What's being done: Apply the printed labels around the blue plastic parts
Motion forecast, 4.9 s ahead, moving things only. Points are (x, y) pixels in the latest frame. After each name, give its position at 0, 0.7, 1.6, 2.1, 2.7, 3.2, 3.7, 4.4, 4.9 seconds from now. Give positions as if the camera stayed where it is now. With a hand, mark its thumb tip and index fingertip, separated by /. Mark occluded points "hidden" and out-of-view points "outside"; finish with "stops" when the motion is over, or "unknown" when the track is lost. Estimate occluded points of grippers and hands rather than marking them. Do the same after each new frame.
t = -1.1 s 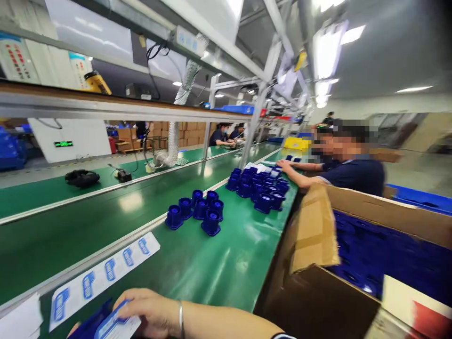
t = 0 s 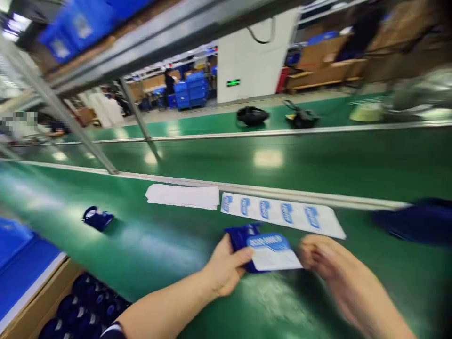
blue plastic housing: (244, 245) (252, 240) (258, 259) (260, 248) (273, 265) (279, 268) (264, 253) (248, 239) (248, 242)
blue and white printed label: (273, 252) (279, 258) (272, 271) (260, 252) (268, 267) (274, 270) (266, 260) (264, 253) (266, 254)
left hand: (256, 252)/(249, 234) (263, 253)/(255, 230) (261, 270)/(260, 242) (249, 232)/(273, 247) (259, 245)/(285, 267) (270, 262)/(281, 259) (254, 244)/(267, 246) (257, 258)/(245, 220) (261, 262)/(244, 221)
right hand: (314, 242)/(306, 251) (296, 257)/(305, 269) (295, 258)/(314, 291) (312, 245)/(296, 235) (294, 253)/(277, 232) (293, 249)/(288, 230) (319, 245)/(292, 228) (300, 246)/(277, 240) (302, 245)/(281, 246)

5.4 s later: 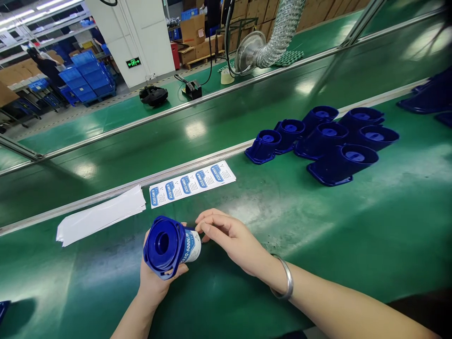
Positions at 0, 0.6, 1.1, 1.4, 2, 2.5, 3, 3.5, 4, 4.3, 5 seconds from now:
blue plastic housing: (172, 247) (174, 249) (176, 249) (177, 249) (178, 237) (180, 237) (186, 240) (181, 241) (184, 240) (183, 242) (190, 242)
blue and white printed label: (191, 246) (195, 247) (197, 248) (198, 250) (189, 242) (187, 244) (192, 246) (197, 247) (199, 241) (200, 242) (209, 248)
left hand: (186, 262)/(167, 226) (190, 262)/(167, 229) (191, 262)/(166, 229) (191, 263)/(166, 229) (182, 250)/(175, 229) (176, 242)/(178, 227) (178, 241)/(187, 227) (185, 241)/(179, 224) (194, 252)/(186, 227) (193, 254)/(184, 227) (201, 259)/(190, 231)
right hand: (201, 224)/(198, 235) (196, 231)/(202, 236) (197, 236)/(199, 236) (196, 236)/(200, 236) (198, 226)/(206, 238) (194, 238)/(197, 230) (193, 232)/(213, 245) (202, 238)/(217, 258) (204, 233)/(215, 248) (205, 228)/(225, 243) (200, 235)/(207, 242)

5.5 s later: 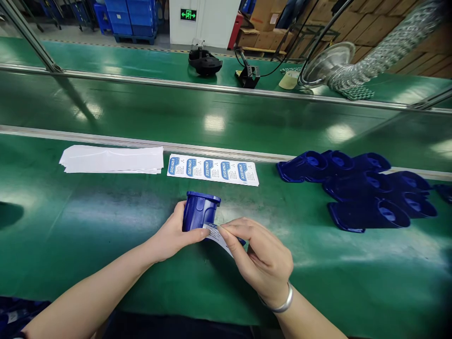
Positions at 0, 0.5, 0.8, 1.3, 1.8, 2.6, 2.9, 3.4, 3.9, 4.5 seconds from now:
blue and white printed label: (219, 236) (223, 232) (222, 232) (222, 232) (221, 234) (216, 230) (209, 217) (213, 219) (213, 222) (207, 229)
left hand: (210, 229)/(197, 206) (211, 236)/(200, 209) (211, 236)/(200, 209) (211, 236)/(201, 209) (210, 237)/(202, 209) (195, 211)/(201, 210) (187, 203)/(194, 199) (196, 218)/(191, 196) (198, 218)/(195, 200) (194, 224)/(194, 205)
right hand: (224, 230)/(223, 236) (223, 217)/(224, 225) (223, 217)/(224, 225) (223, 217)/(224, 226) (224, 215)/(224, 228) (223, 242)/(207, 227) (219, 273)/(203, 264) (235, 209)/(234, 224) (232, 206)/(244, 229) (225, 211)/(236, 234)

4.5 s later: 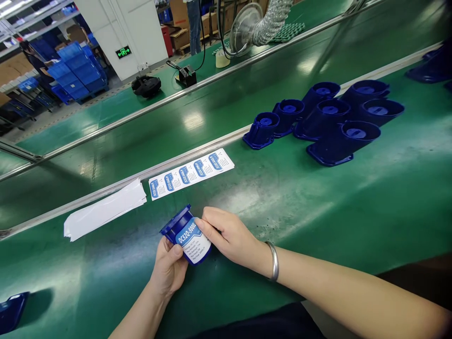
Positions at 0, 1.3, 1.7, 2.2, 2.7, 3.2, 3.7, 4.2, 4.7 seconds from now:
blue plastic housing: (186, 236) (195, 241) (200, 238) (201, 236) (203, 236) (206, 235) (202, 243) (205, 244) (206, 236)
blue and white printed label: (194, 241) (189, 247) (194, 244) (193, 244) (194, 244) (194, 242) (187, 256) (189, 260) (191, 248)
left hand: (181, 243)/(183, 222) (182, 225)/(214, 239) (189, 234)/(208, 235) (207, 267)/(206, 231) (192, 232)/(204, 228) (209, 259)/(206, 234) (183, 225)/(194, 228) (187, 233)/(195, 235) (209, 249)/(202, 236)
right hand: (198, 220)/(217, 234) (201, 217)/(186, 209) (201, 217)/(196, 204) (198, 218)/(200, 204) (198, 219)/(197, 205) (200, 216)/(200, 204) (200, 252)/(192, 215) (199, 251)/(192, 221) (198, 238)/(193, 217)

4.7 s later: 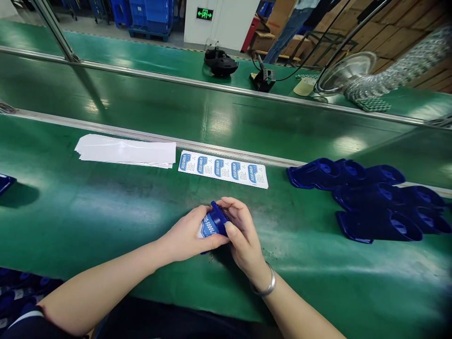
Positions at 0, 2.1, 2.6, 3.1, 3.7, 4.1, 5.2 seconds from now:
blue plastic housing: (213, 224) (30, 223) (3, 210) outside stops
blue and white printed label: (208, 227) (59, 211) (29, 201) hidden hidden hidden hidden
strip of printed labels: (223, 169) (223, 169) (223, 169) (223, 169) (210, 161) (212, 159) (217, 162)
left hand: (228, 237)/(216, 222) (52, 215)/(30, 199) (19, 210)/outside unknown

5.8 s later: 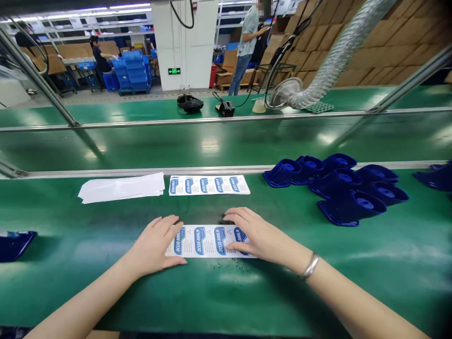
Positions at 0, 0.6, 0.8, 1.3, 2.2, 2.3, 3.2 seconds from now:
strip of printed labels: (208, 241) (207, 234) (211, 253) (219, 255) (226, 257) (226, 256) (215, 244)
left hand: (184, 264)/(183, 228) (168, 245)/(176, 244) (169, 268)/(177, 265) (178, 266)/(176, 273) (177, 257)/(173, 269) (176, 254)/(173, 266) (180, 248)/(175, 257)
right hand: (227, 248)/(224, 225) (235, 237)/(227, 235) (232, 264)/(218, 258) (199, 266)/(200, 271) (200, 258)/(202, 266) (200, 257)/(202, 265) (213, 248)/(215, 253)

